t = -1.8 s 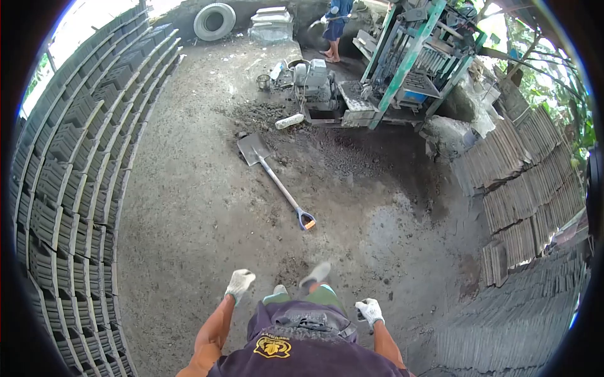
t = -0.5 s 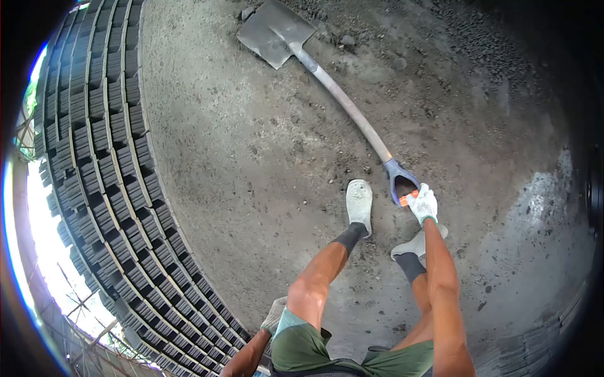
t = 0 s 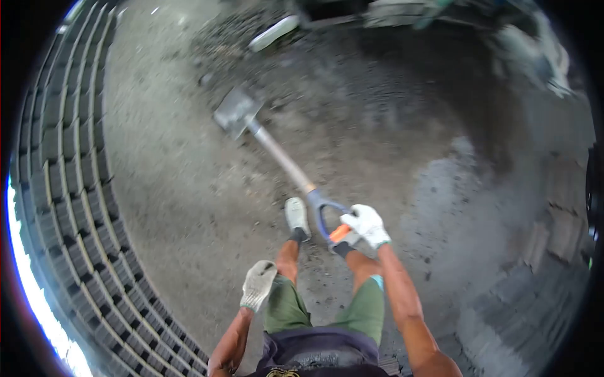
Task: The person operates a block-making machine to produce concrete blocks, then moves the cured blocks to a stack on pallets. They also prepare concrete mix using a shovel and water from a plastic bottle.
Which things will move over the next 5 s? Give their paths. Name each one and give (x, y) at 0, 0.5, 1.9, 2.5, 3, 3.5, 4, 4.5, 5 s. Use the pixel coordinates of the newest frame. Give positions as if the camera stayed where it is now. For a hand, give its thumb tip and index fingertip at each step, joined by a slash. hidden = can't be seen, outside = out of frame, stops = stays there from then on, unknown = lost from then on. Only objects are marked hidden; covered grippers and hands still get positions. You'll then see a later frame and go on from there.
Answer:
shovel with blue and orange handle: (278, 155) (370, 204) (379, 154) (381, 122) (469, 122) (484, 104) (547, 112) (553, 131) (485, 64)
left hand: (274, 269)/(273, 267) (413, 264)/(411, 251) (347, 215)/(346, 214) (440, 104)/(442, 114) (528, 120)/(512, 126) unknown
right hand: (343, 218)/(352, 217) (455, 265)/(456, 241) (432, 181)/(437, 181) (481, 116)/(472, 120) (549, 132)/(537, 127) (551, 123)/(543, 112) (554, 115)/(556, 103) (533, 143)/(534, 138) (502, 56)/(500, 46)

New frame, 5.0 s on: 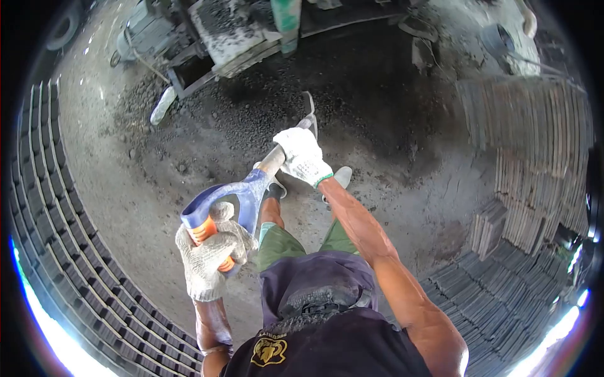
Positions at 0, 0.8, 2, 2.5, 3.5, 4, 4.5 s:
shovel with blue and orange handle: (276, 158) (185, 245) (65, 238) (52, 216) (68, 223) (170, 283) (413, 113)
left hand: (229, 222)/(228, 210) (149, 303)/(149, 285) (54, 238)/(57, 238) (45, 212)/(47, 213) (50, 204)/(53, 201) (106, 284)/(122, 254) (362, 82)/(365, 77)
right hand: (278, 158)/(277, 144) (216, 232)/(209, 219) (186, 245)/(195, 235) (162, 272)/(167, 269) (228, 273)/(235, 267) (278, 196)/(314, 171) (396, 126)/(406, 114)

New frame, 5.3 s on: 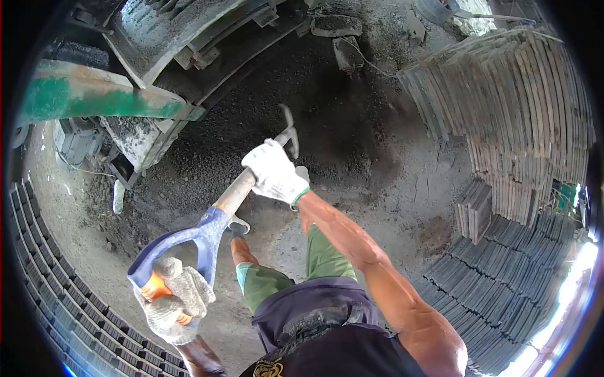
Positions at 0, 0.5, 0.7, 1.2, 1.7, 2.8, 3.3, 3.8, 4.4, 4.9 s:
shovel with blue and orange handle: (243, 184) (226, 171) (213, 173) (186, 175) (158, 237) (197, 237) (125, 266) (175, 360) (185, 360) (183, 336)
left hand: (174, 293)/(174, 261) (157, 232)/(167, 223) (146, 253)/(150, 235) (146, 229)/(150, 223) (127, 324)/(124, 307) (149, 276)/(149, 265) (95, 312)/(98, 303) (197, 370)/(194, 358) (199, 345)/(205, 339) (161, 310)/(164, 306)
right hand: (252, 177)/(249, 167) (246, 164)/(241, 155) (233, 166)/(231, 158) (217, 156)/(206, 145) (178, 226)/(174, 219) (232, 223)/(228, 212) (151, 245)/(142, 230) outside/(190, 364) (202, 375)/(202, 364) (216, 373)/(227, 368)

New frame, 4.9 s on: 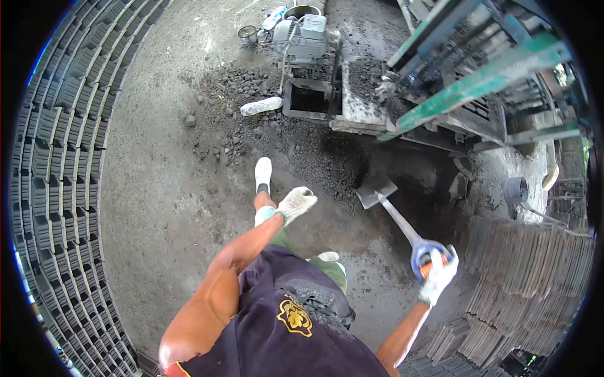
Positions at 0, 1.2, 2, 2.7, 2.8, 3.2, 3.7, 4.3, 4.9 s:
shovel with blue and orange handle: (400, 221) (381, 174) (388, 178) (380, 175) (380, 181) (386, 197) (386, 201) (387, 202) (386, 195)
plastic water bottle with red cap: (261, 106) (264, 104) (264, 113) (295, 185) (301, 185) (306, 186) (313, 178) (302, 184) (316, 161)
left hand: (315, 200)/(313, 200) (269, 92)/(267, 85) (266, 100)/(265, 93) (309, 154)/(308, 160) (317, 158)/(314, 162) (328, 164)/(325, 168) (335, 158)/(333, 163) (325, 164)/(322, 168) (331, 141)/(331, 144)
right hand: (437, 252)/(451, 248) (423, 169)/(441, 174) (431, 166)/(444, 174) (416, 200)/(428, 204) (415, 213)/(427, 218) (413, 245)/(424, 250) (411, 249)/(421, 256) (413, 245)/(423, 252) (416, 229)/(428, 238)

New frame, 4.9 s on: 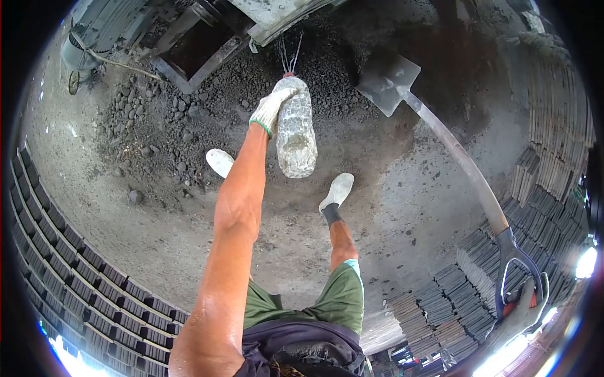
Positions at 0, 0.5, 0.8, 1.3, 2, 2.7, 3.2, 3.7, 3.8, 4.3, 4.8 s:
shovel with blue and orange handle: (460, 156) (453, 142) (436, 130) (393, 100) (337, 313) (153, 366) (139, 301) (170, 316) (179, 312) (162, 311) (164, 301)
plastic water bottle with red cap: (294, 126) (267, 151) (204, 129) (150, 92) (164, 94) stops
left hand: (291, 92)/(294, 94) (274, 146)/(264, 131) (201, 131)/(187, 120) (149, 89)/(144, 83) (260, 251)/(260, 244) (141, 312)/(145, 311) (133, 269)/(138, 267) (179, 291)/(181, 288) (191, 288)/(193, 284) (159, 287)/(161, 278) (172, 277)/(176, 269)
right hand: (532, 283)/(542, 275) (544, 288)/(552, 280) (550, 297)/(559, 288) (553, 284)/(564, 276) unknown

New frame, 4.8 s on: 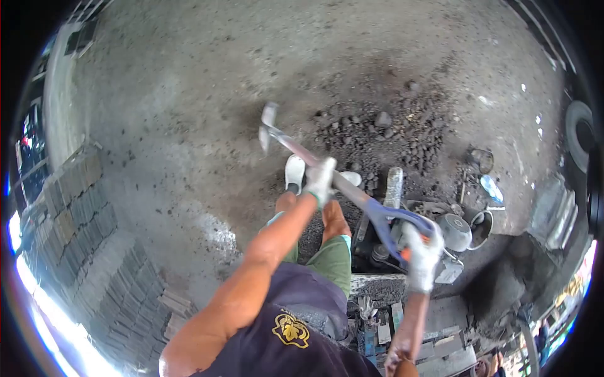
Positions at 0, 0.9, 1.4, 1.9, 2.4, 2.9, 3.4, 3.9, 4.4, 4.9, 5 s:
shovel with blue and orange handle: (335, 179) (455, 165) (455, 204) (303, 224) (238, 228) (264, 259) (259, 269) (224, 253) (260, 285) (312, 274) (310, 271)
left hand: (333, 161)/(332, 163) (452, 157)/(440, 157) (447, 147)/(438, 151) (339, 208)/(334, 208) (238, 231)/(241, 225) (265, 258)/(264, 255) (263, 266)/(262, 263) (220, 258)/(220, 255) (266, 277)/(263, 274) (318, 266)/(317, 263) (319, 262)/(318, 260)
right hand: (409, 227)/(415, 218) (458, 249)/(453, 250) (442, 323)/(446, 311) (212, 285)/(213, 284) (162, 247)/(160, 248) (195, 274)/(193, 273) (209, 278)/(208, 278) (161, 276)/(161, 275) (212, 303)/(212, 301) (272, 292)/(272, 291) (268, 289)/(268, 289)

